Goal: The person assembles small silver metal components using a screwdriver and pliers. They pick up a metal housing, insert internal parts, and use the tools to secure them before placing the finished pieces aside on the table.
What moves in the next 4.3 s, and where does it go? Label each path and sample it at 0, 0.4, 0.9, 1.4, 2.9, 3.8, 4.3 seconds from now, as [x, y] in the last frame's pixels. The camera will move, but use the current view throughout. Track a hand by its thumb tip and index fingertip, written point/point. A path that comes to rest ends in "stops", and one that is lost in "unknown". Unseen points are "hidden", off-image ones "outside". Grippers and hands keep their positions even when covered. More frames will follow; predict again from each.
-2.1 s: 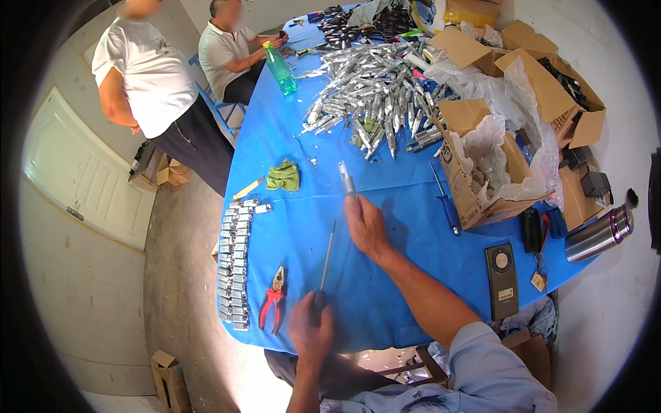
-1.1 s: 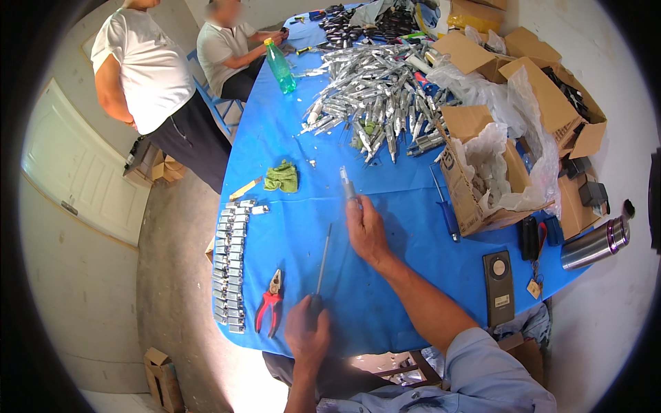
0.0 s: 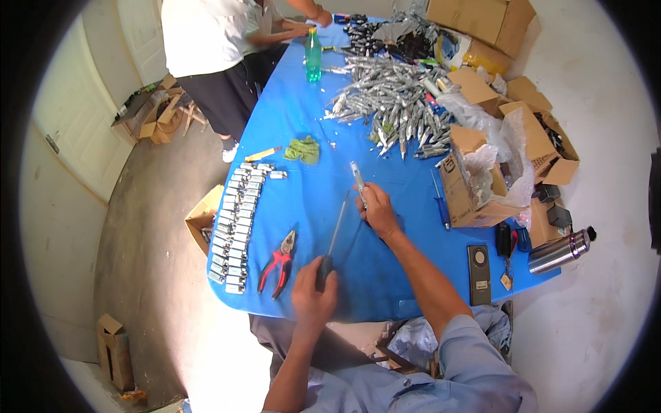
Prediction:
black-handled screwdriver: [333, 243] [326, 237] [311, 312] [310, 365] stops
long silver metal housing: [359, 184] [384, 255] [357, 317] [353, 316] [347, 319] stops
left hand: [331, 274]/[319, 259] [327, 267]/[316, 253] [306, 342]/[295, 324] [299, 390]/[294, 375] [300, 398]/[292, 382] stops
right hand: [365, 188]/[354, 189] [389, 258]/[375, 257] [360, 318]/[347, 321] [357, 320]/[341, 332] [355, 327]/[338, 320] [357, 332]/[340, 328] [356, 330]/[340, 326]

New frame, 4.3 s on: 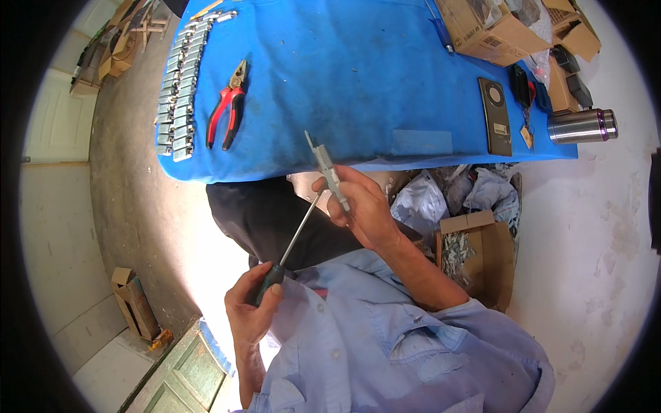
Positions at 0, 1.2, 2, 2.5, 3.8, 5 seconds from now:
black-handled screwdriver: [291, 246] [285, 236] [289, 231] [283, 232] [275, 236] [270, 215]
left hand: [277, 287]/[268, 265] [275, 276]/[264, 257] [278, 271]/[267, 251] [275, 270]/[263, 251] [269, 290]/[256, 258] [258, 255]/[251, 223]
right hand: [342, 181]/[320, 177] [345, 186]/[325, 172] [340, 170]/[327, 182] [332, 173]/[320, 183] [318, 184]/[331, 180] [317, 173]/[332, 186]

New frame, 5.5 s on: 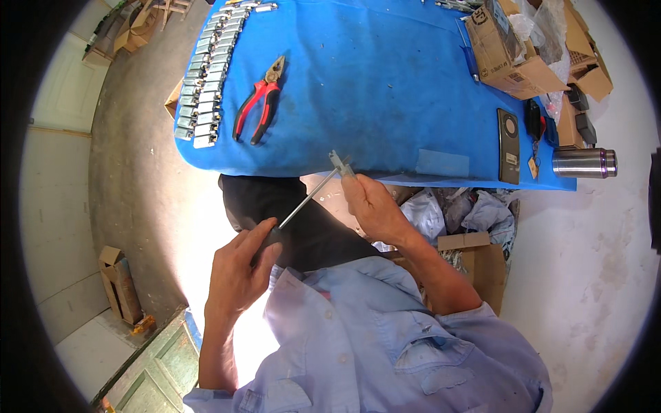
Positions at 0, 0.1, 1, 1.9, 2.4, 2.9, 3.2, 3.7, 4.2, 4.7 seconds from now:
black-handled screwdriver: [291, 216] [291, 219] [292, 232] [287, 229] [284, 221] [286, 223] [278, 220] [274, 213] [279, 225] [283, 228]
long silver metal housing: [345, 170] [345, 171] [342, 174] [340, 174] [339, 177] [339, 177] [336, 179] [336, 183] [338, 183] [347, 178]
left hand: [277, 247]/[273, 221] [277, 252]/[270, 226] [275, 264]/[268, 243] [271, 264]/[265, 243] [269, 250]/[259, 231] [270, 253]/[262, 237] [257, 250]/[253, 234] [249, 239]/[246, 218] [261, 249]/[259, 239] [272, 255]/[264, 244]
right hand: [345, 179]/[350, 201] [345, 180]/[351, 202] [346, 184]/[347, 210] [342, 184]/[343, 210] [342, 185]/[335, 197] [342, 184]/[335, 194] [339, 185]/[343, 206] [338, 188]/[342, 204] [336, 190]/[344, 204] [341, 186]/[350, 199]

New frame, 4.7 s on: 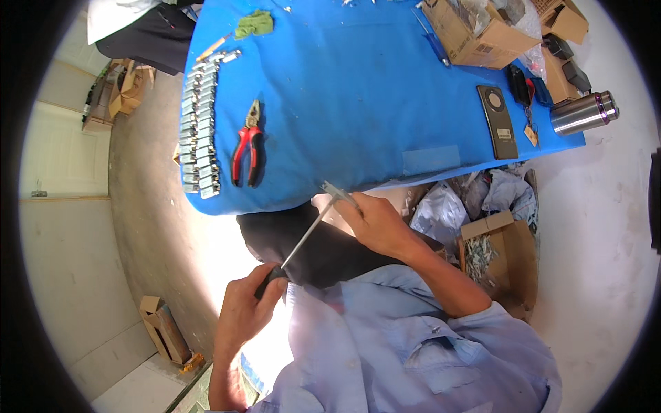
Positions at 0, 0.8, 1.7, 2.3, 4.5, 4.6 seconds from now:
black-handled screwdriver: [292, 254] [301, 230] [300, 224] [313, 220] [282, 219] [279, 213]
long silver metal housing: [343, 196] [345, 162] [345, 153] [340, 150] [338, 152] [331, 143]
left hand: [285, 279]/[279, 271] [292, 268]/[285, 251] [294, 257]/[290, 243] [310, 253]/[305, 242] [275, 252]/[272, 238] [275, 249]/[270, 235]
right hand: [337, 205]/[351, 215] [342, 172]/[356, 174] [341, 162]/[356, 166] [337, 162]/[355, 167] [328, 161]/[333, 160] [324, 152]/[328, 157]

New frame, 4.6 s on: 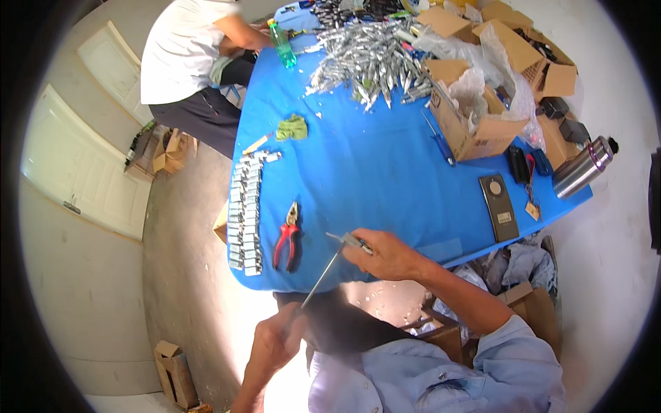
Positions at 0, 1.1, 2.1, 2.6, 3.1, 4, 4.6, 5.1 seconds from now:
black-handled screwdriver: [311, 294] [310, 281] [301, 270] [302, 275] [305, 276] [307, 278] [306, 265] [300, 267]
long silver metal housing: [354, 242] [319, 220] [320, 210] [318, 212] [317, 215] [318, 213] [343, 217] [341, 218]
left hand: [305, 321]/[302, 310] [311, 303]/[313, 291] [305, 295]/[293, 273] [299, 302]/[294, 276] [310, 301]/[303, 281] [316, 301]/[308, 282] [305, 299]/[297, 273] [297, 299]/[292, 273]
right hand: [348, 249]/[352, 252] [320, 215]/[322, 232] [320, 208]/[328, 225] [318, 209]/[330, 227] [319, 212]/[330, 230] [319, 211]/[329, 229] [327, 200]/[321, 219] [327, 202]/[320, 220]

